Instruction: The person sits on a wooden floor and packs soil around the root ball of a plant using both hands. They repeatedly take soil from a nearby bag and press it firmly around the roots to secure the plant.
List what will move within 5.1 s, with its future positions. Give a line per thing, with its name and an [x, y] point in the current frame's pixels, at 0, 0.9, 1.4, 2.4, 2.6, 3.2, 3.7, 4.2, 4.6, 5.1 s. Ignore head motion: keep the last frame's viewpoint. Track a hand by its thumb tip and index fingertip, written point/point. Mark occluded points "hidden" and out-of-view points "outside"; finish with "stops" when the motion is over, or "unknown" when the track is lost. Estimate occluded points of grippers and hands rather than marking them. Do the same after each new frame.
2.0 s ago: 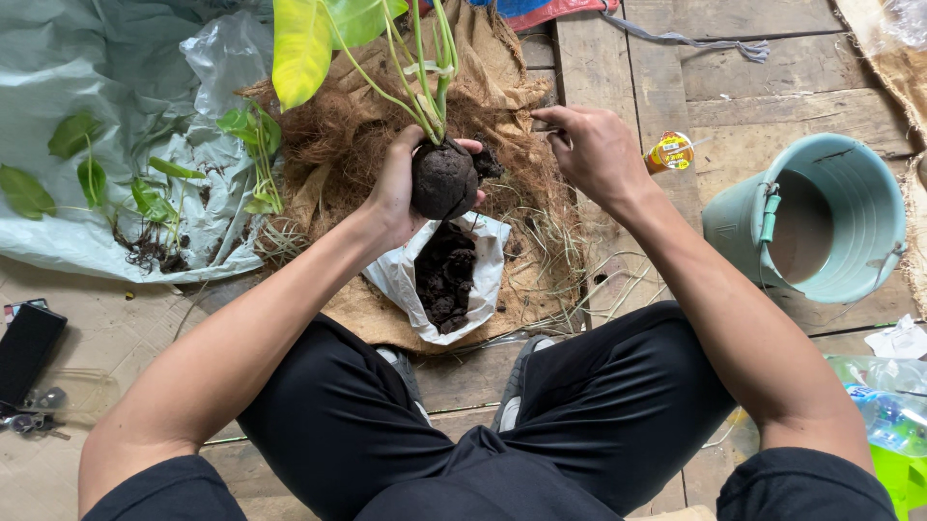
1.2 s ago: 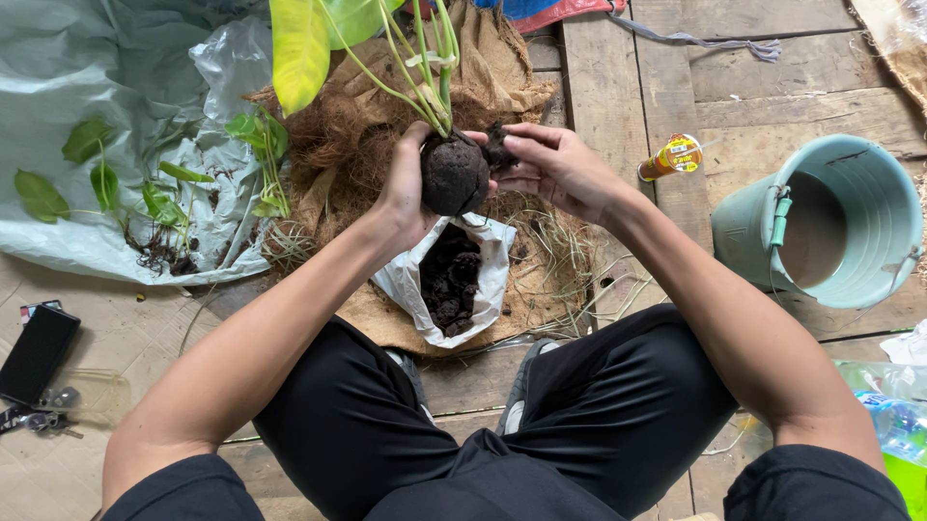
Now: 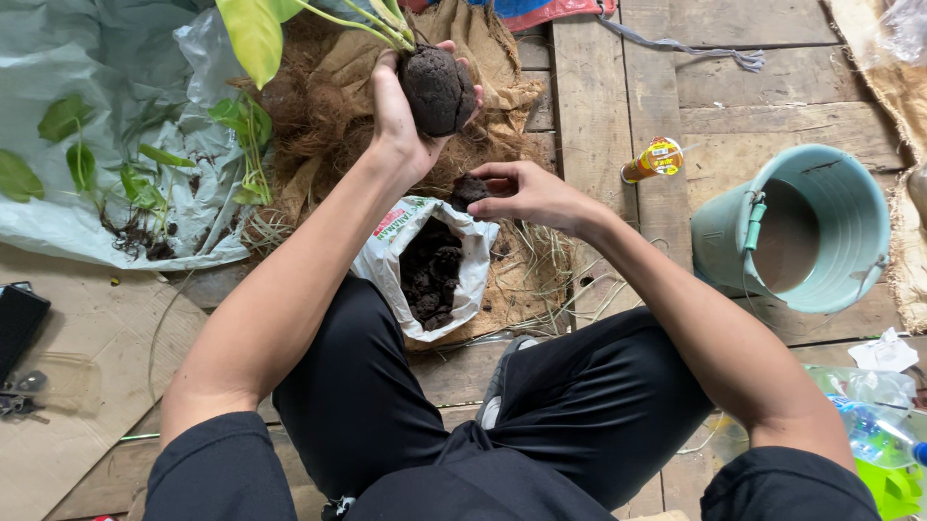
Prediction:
leafy plant with soil root ball: [433, 84] [456, 84] [452, 81] [354, 164] [359, 167] [380, 161] [389, 154] [391, 133] [391, 132] [403, 129]
dark clump of soil: [468, 191] [453, 218] [457, 231] [482, 252] [485, 237] [470, 214] [488, 200] [472, 197] [463, 221] [503, 216]
left hand: [391, 51]/[451, 45] [420, 49]/[477, 49] [413, 50]/[467, 45] [317, 117]/[384, 129] [322, 120]/[390, 135] [341, 116]/[408, 129] [353, 112]/[418, 125] [348, 100]/[412, 98] [352, 101]/[413, 99] [362, 93]/[426, 97]
right hand: [472, 213]/[464, 181] [460, 244]/[440, 204] [460, 232]/[438, 212] [483, 263]/[470, 244] [478, 247]/[463, 238] [467, 213]/[459, 213] [487, 194]/[476, 190] [466, 199]/[462, 189] [457, 226]/[457, 213] [499, 216]/[500, 207]

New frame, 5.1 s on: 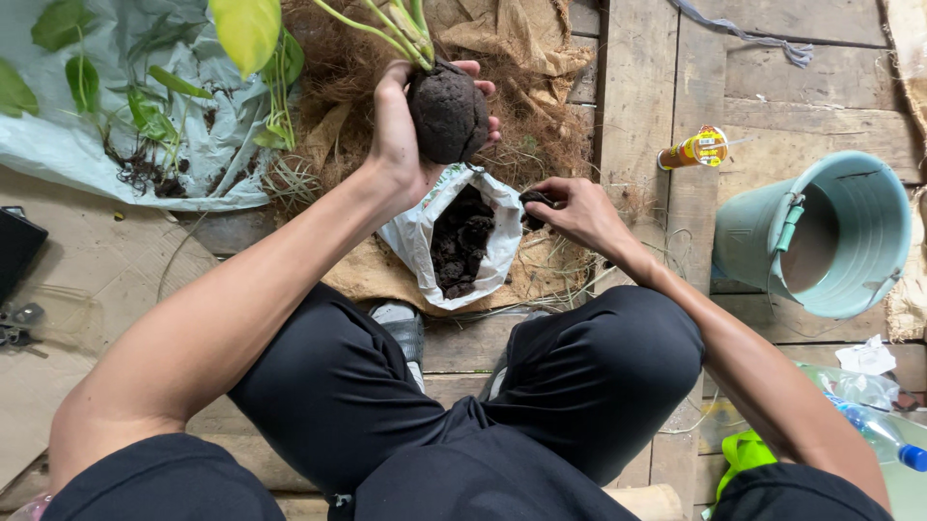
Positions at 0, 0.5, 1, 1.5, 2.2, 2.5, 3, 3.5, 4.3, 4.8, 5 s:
leafy plant with soil root ball: [446, 106] [484, 106] [487, 99] [447, 81] [417, 84] [431, 100] [458, 124] [470, 132] [474, 140] stops
dark clump of soil: [535, 207] [565, 221] [512, 170] [519, 123] [566, 92] [559, 103] [544, 132] [556, 119] [508, 134] hidden hidden
left hand: [406, 58]/[478, 71] [449, 61]/[515, 72] [445, 51]/[514, 62] [398, 38]/[472, 36] [372, 40]/[447, 44] [389, 47]/[465, 62] [426, 54]/[506, 68] [440, 68]/[509, 98] [452, 81]/[510, 112] [459, 88]/[505, 110] [449, 86]/[500, 108]
right hand: [531, 207]/[531, 196] [557, 222]/[558, 209] [517, 166]/[504, 156] [528, 122]/[515, 118] [589, 81]/[573, 93] [588, 87]/[556, 110] [557, 133]/[538, 111] [558, 134]/[556, 93] [513, 183]/[510, 112] [507, 190]/[500, 131] [513, 154]/[515, 92]

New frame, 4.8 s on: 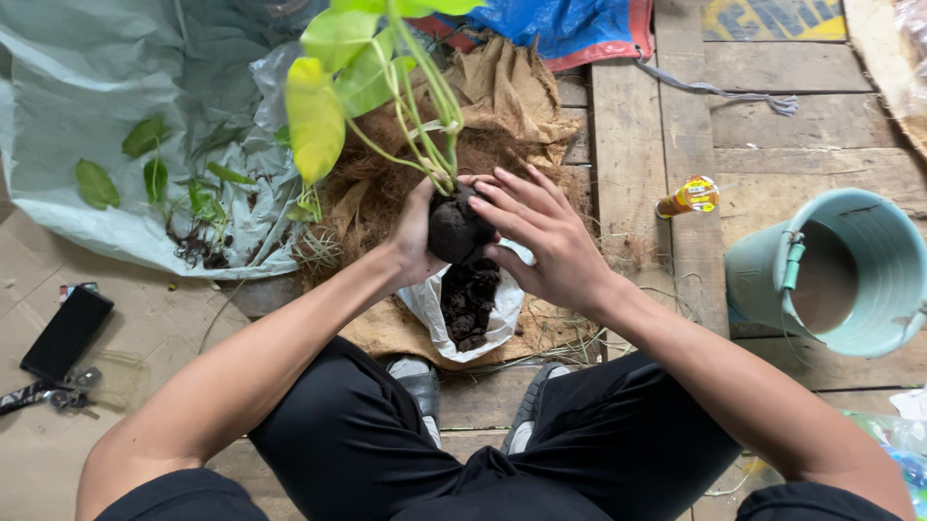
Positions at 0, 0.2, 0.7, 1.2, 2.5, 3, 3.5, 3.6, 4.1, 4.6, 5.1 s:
leafy plant with soil root ball: [458, 217] [455, 213] [470, 215] [469, 216] [472, 211] [478, 216] [474, 225] [475, 225] [478, 256] [507, 326] [518, 362]
left hand: [441, 169]/[483, 183] [433, 168]/[480, 182] [448, 166]/[491, 179] [455, 163]/[491, 164] [465, 167]/[501, 184] [466, 171]/[507, 186] [463, 184]/[500, 195] [463, 178]/[501, 192] [466, 211]/[505, 229] [466, 282]/[524, 288] [477, 309]/[522, 316]
right hand: [489, 252]/[475, 203] [490, 220]/[484, 171] [482, 248]/[483, 190] [505, 219]/[507, 178] [508, 216]/[516, 194] [514, 221]/[522, 200] [507, 227]/[511, 207] [508, 226]/[513, 205] [516, 261]/[533, 230] [544, 395]/[561, 311] [571, 447]/[580, 361]

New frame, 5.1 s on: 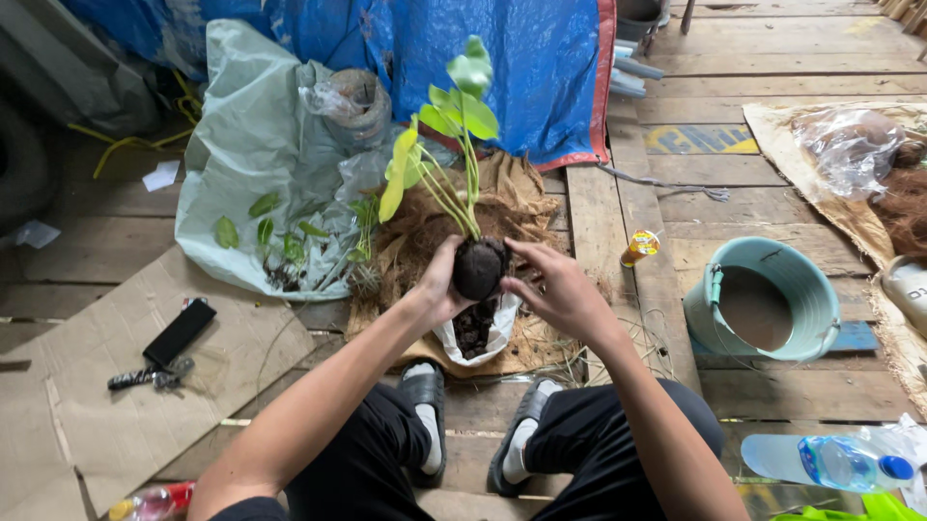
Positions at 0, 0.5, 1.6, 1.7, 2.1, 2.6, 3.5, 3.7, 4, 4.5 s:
leafy plant with soil root ball: [478, 260] [484, 261] [491, 235] [485, 236] [487, 255] [493, 259] [484, 255] [481, 252] [477, 266] [482, 268]
left hand: [455, 240]/[485, 252] [463, 236]/[495, 243] [476, 208]/[507, 213] [467, 212]/[501, 208] [473, 228]/[501, 227] [473, 226]/[503, 228] [455, 223]/[492, 226] [454, 220]/[490, 225] [460, 227]/[492, 235] [471, 232]/[506, 241]
right hand: [503, 286]/[507, 239] [507, 288]/[517, 240] [523, 237]/[515, 215] [516, 237]/[511, 216] [503, 279]/[512, 231] [507, 280]/[507, 239] [496, 292]/[513, 231] [487, 298]/[508, 230] [507, 288]/[499, 247] [502, 280]/[499, 260]

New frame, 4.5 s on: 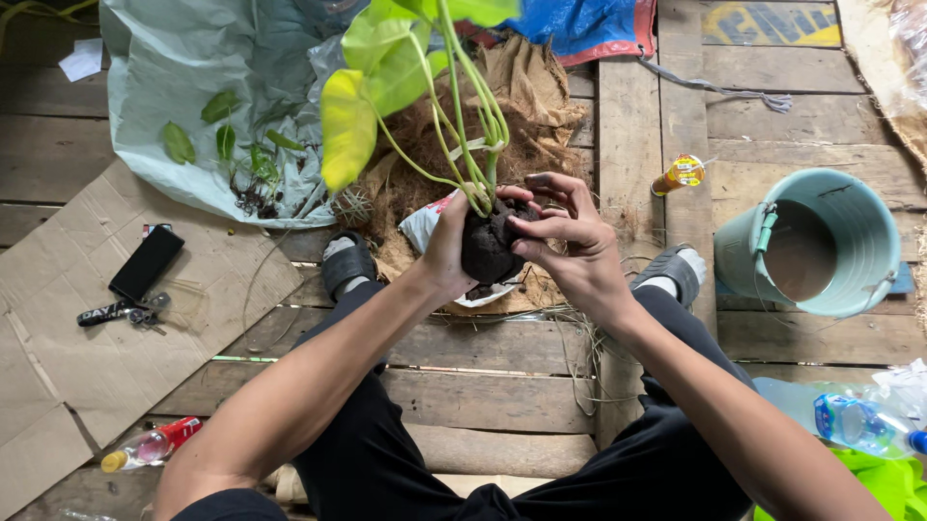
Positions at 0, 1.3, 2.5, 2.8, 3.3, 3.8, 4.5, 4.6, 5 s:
leafy plant with soil root ball: [491, 234] [498, 243] [490, 243] [491, 248] [517, 205] [506, 187] [500, 193] [499, 195] [503, 204]
left hand: [481, 185]/[525, 198] [492, 202]/[539, 198] [483, 190]/[517, 209] [488, 200]/[525, 216] [493, 165]/[530, 162] [480, 164]/[505, 159] [470, 183]/[490, 166] [477, 181]/[494, 161] [486, 184]/[495, 163]
right hand: [515, 254]/[513, 229] [533, 263]/[530, 218] [536, 245]/[534, 174] [529, 257]/[515, 192] [569, 162]/[547, 130] [534, 150]/[520, 127] [504, 182]/[505, 156] [503, 189]/[504, 156] [502, 193]/[499, 175]

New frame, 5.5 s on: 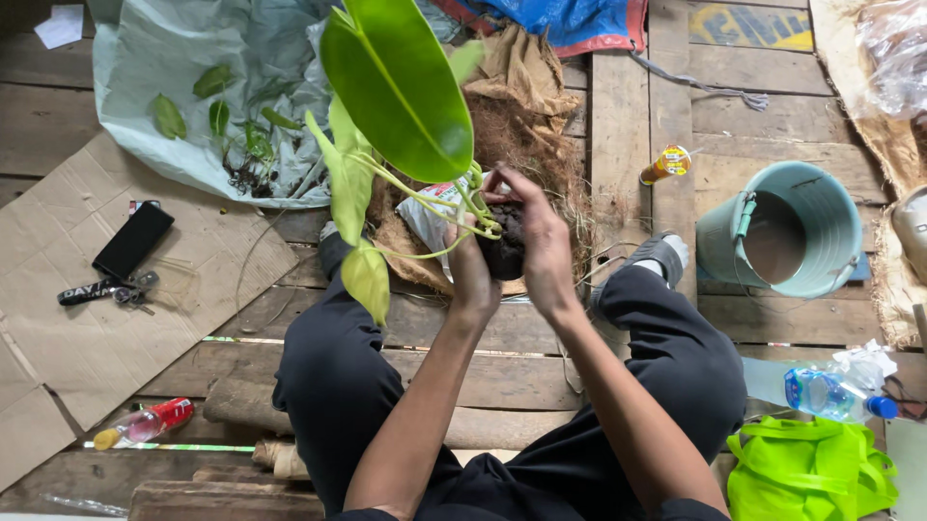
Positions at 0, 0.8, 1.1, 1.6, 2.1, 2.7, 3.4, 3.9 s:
leafy plant with soil root ball: [500, 234] [523, 222] [504, 207] [495, 225] [519, 216] [507, 219] [495, 216] [491, 213]
left hand: [474, 203]/[497, 193] [472, 210]/[499, 182] [512, 205]/[504, 189] [496, 215]/[497, 195] [504, 196]/[515, 185] [496, 205]/[505, 186] [491, 202]/[465, 160] [467, 196]/[475, 165]
right hand: [536, 205]/[504, 171] [572, 182]/[526, 185] [543, 203]/[532, 172] [521, 223]/[514, 196] [509, 278]/[536, 174] [518, 244]/[524, 190] [524, 183]/[495, 177] [515, 191]/[495, 185]

